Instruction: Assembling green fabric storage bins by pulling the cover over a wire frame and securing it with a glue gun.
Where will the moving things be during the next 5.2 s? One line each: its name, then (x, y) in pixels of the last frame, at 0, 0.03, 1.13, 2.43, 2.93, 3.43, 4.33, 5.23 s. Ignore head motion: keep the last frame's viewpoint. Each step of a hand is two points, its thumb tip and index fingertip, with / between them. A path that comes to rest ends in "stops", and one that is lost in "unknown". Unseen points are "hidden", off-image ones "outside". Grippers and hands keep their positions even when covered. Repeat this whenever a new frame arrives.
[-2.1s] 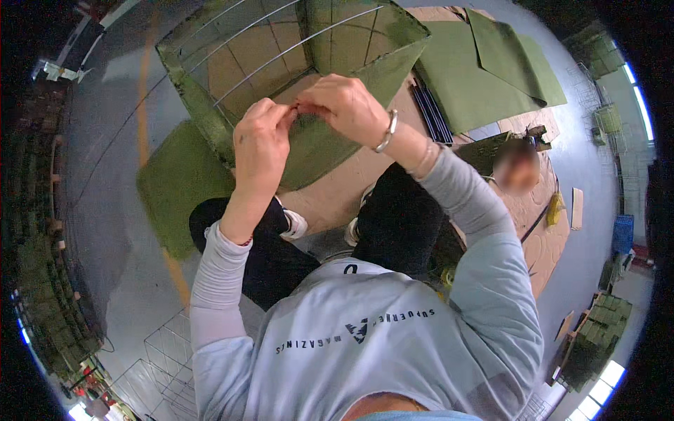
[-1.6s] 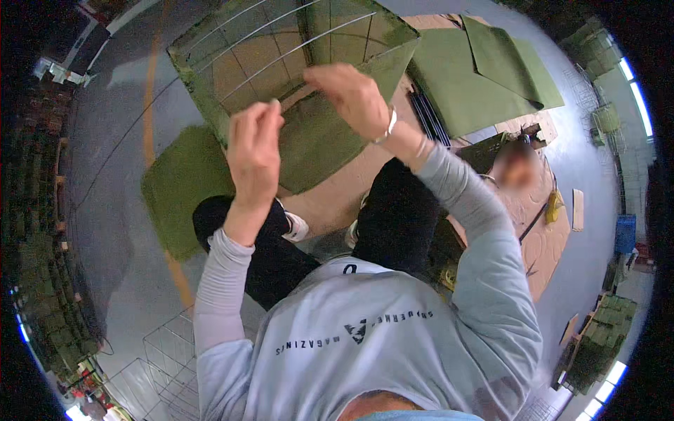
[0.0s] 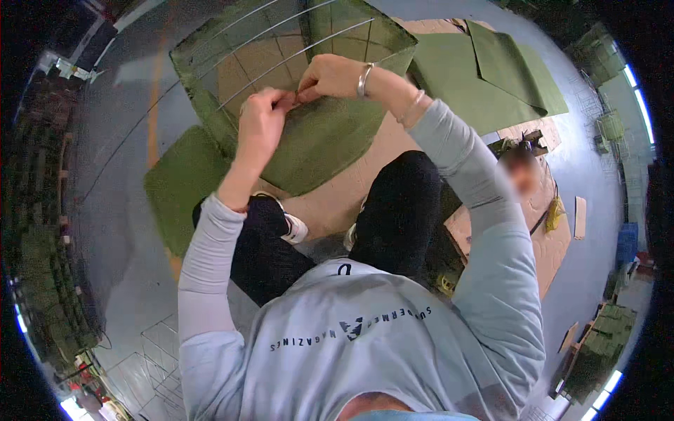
green fabric bin with wire frame: (293, 84) (294, 85) (284, 93) (296, 82) (283, 93) (297, 84) (308, 80) (317, 71)
left hand: (289, 103)/(284, 98) (285, 107)/(280, 99) (255, 149)/(254, 135) (301, 99)/(294, 98) (265, 140)/(264, 128) (303, 87)/(298, 87) (363, 134)/(356, 126) (340, 115)/(338, 106)
right hand: (300, 100)/(298, 93) (299, 96)/(298, 90) (273, 146)/(265, 132) (311, 96)/(310, 87) (289, 131)/(275, 121) (315, 88)/(310, 81) (355, 91)/(366, 97) (362, 125)/(357, 117)

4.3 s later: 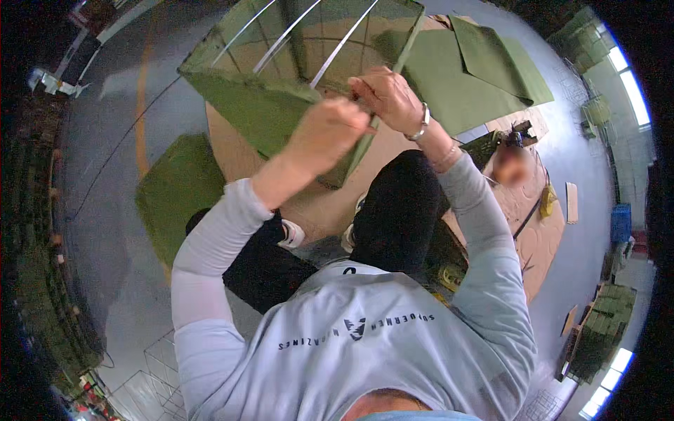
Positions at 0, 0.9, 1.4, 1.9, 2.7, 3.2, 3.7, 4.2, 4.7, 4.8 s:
green fabric bin with wire frame: (305, 80) (313, 70) (313, 75) (333, 66) (324, 70) (317, 72) (319, 72) (326, 68) stops
left hand: (362, 132)/(355, 124) (338, 113)/(336, 105) (315, 94)/(315, 82) (360, 96)/(368, 87) (339, 93)/(348, 84) (314, 78)/(315, 66) (320, 90)/(324, 81) (360, 102)/(366, 90) (371, 88)/(372, 84) (358, 90)/(361, 81)
right hand: (352, 89)/(362, 95) (361, 123)/(356, 114) (387, 107)/(380, 100) (392, 103)/(391, 97) (365, 100)/(359, 90) (355, 86)/(353, 76) (335, 93)/(336, 87) (386, 105)/(385, 97) (378, 98)/(384, 95) (384, 99)/(384, 93)

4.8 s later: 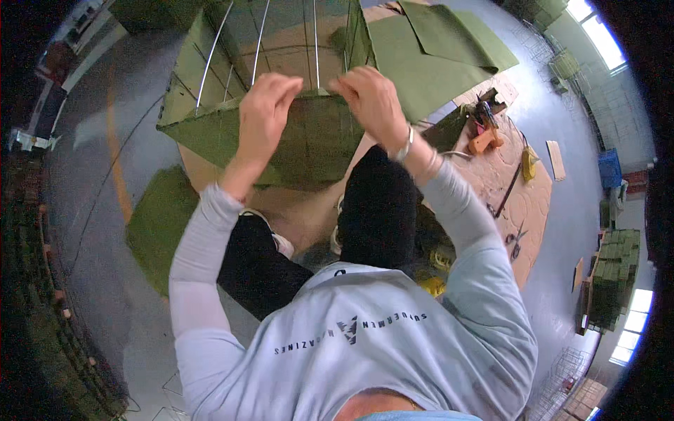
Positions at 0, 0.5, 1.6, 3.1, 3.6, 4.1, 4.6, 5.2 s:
left hand: (305, 97)/(306, 87) (318, 101)/(321, 91) (261, 107)/(258, 102) (300, 104)/(301, 96) (260, 111)/(260, 99) (267, 109)/(264, 104) (241, 117)/(237, 112) (306, 108)/(307, 95)
right hand: (334, 100)/(333, 94) (334, 99)/(337, 95) (321, 76)/(321, 76) (317, 103)/(321, 97) (280, 108)/(280, 102) (279, 107)/(285, 104) (260, 106)/(265, 101) (331, 104)/(337, 99)

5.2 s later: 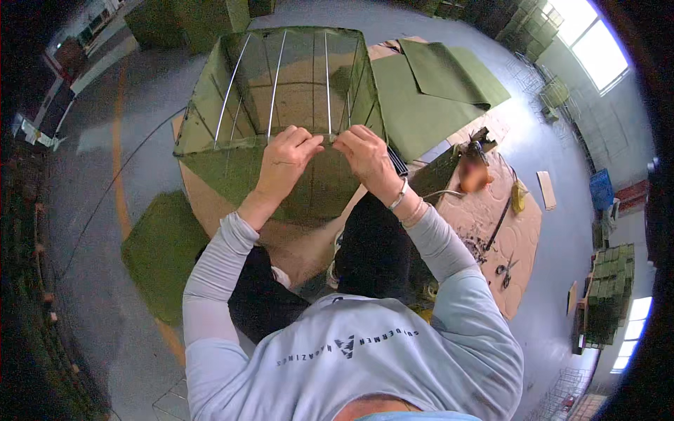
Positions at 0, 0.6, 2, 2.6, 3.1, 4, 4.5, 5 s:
left hand: (315, 150)/(317, 138) (301, 155)/(296, 143) (277, 109)/(267, 102) (329, 154)/(303, 139) (341, 161)/(321, 131) (303, 143)/(273, 116) (186, 92)/(181, 101) (197, 93)/(190, 105)
right hand: (338, 148)/(343, 143) (354, 147)/(364, 140) (274, 148)/(283, 133) (318, 170)/(344, 153) (335, 159)/(354, 147) (335, 136)/(351, 106) (372, 96)/(374, 100) (369, 94)/(370, 83)

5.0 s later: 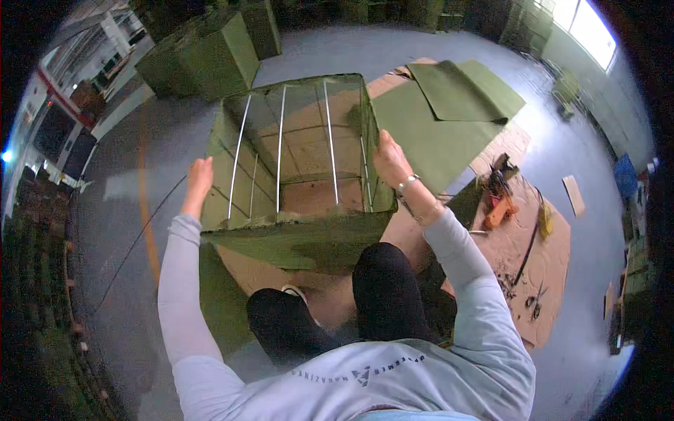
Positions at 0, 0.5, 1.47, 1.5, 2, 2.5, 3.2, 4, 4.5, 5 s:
green fabric bin with wire frame: (298, 174) (268, 173) (302, 176) (301, 177) (296, 174) (303, 188) (286, 192) (281, 196) (293, 192) (292, 194)
left hand: (215, 156)/(210, 167) (189, 168)/(184, 179) (169, 179)/(161, 189) (169, 181)/(161, 191) (177, 193)/(160, 180) (268, 220)/(261, 187) (302, 193)/(290, 164) (249, 198)/(242, 228) (302, 217)/(280, 200) (265, 192)/(257, 185)
right hand: (382, 147)/(383, 134) (328, 166)/(336, 131) (338, 190)/(352, 163) (336, 188)/(351, 162) (297, 198)/(322, 185) (328, 207)/(334, 167) (285, 187)/(310, 194) (274, 191)/(311, 191) (305, 207)/(318, 173) (322, 155)/(339, 119)

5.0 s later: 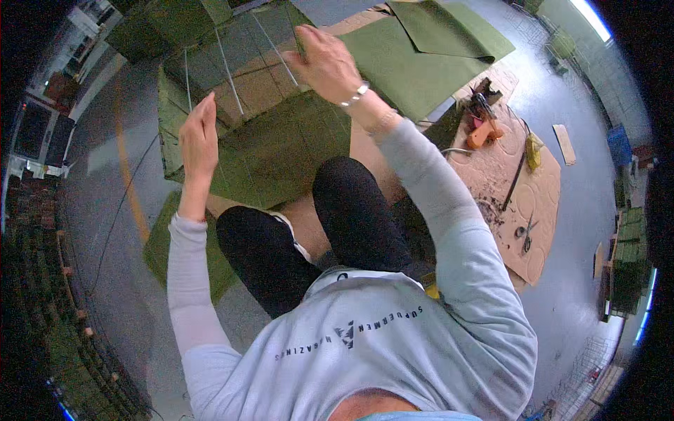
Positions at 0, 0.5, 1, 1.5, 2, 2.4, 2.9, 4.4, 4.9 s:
green fabric bin with wire frame: (253, 105) (252, 103) (249, 106) (261, 97) (284, 90) (241, 100) (234, 104) (249, 107) (252, 102)
left hand: (224, 106)/(218, 105) (251, 108)/(239, 108) (235, 132)/(213, 123) (268, 105)/(232, 98) (211, 131)/(190, 112) (217, 155)/(207, 167) (315, 123)/(309, 105) (278, 126)/(271, 103) (294, 99)/(290, 100)
right hand: (280, 62)/(298, 30) (307, 75)/(317, 67) (330, 64)/(351, 38) (379, 50)/(394, 31) (373, 50)/(389, 42) (357, 36)/(366, 32) (274, 59)/(280, 57) (334, 104)/(325, 88) (312, 89)/(314, 86)

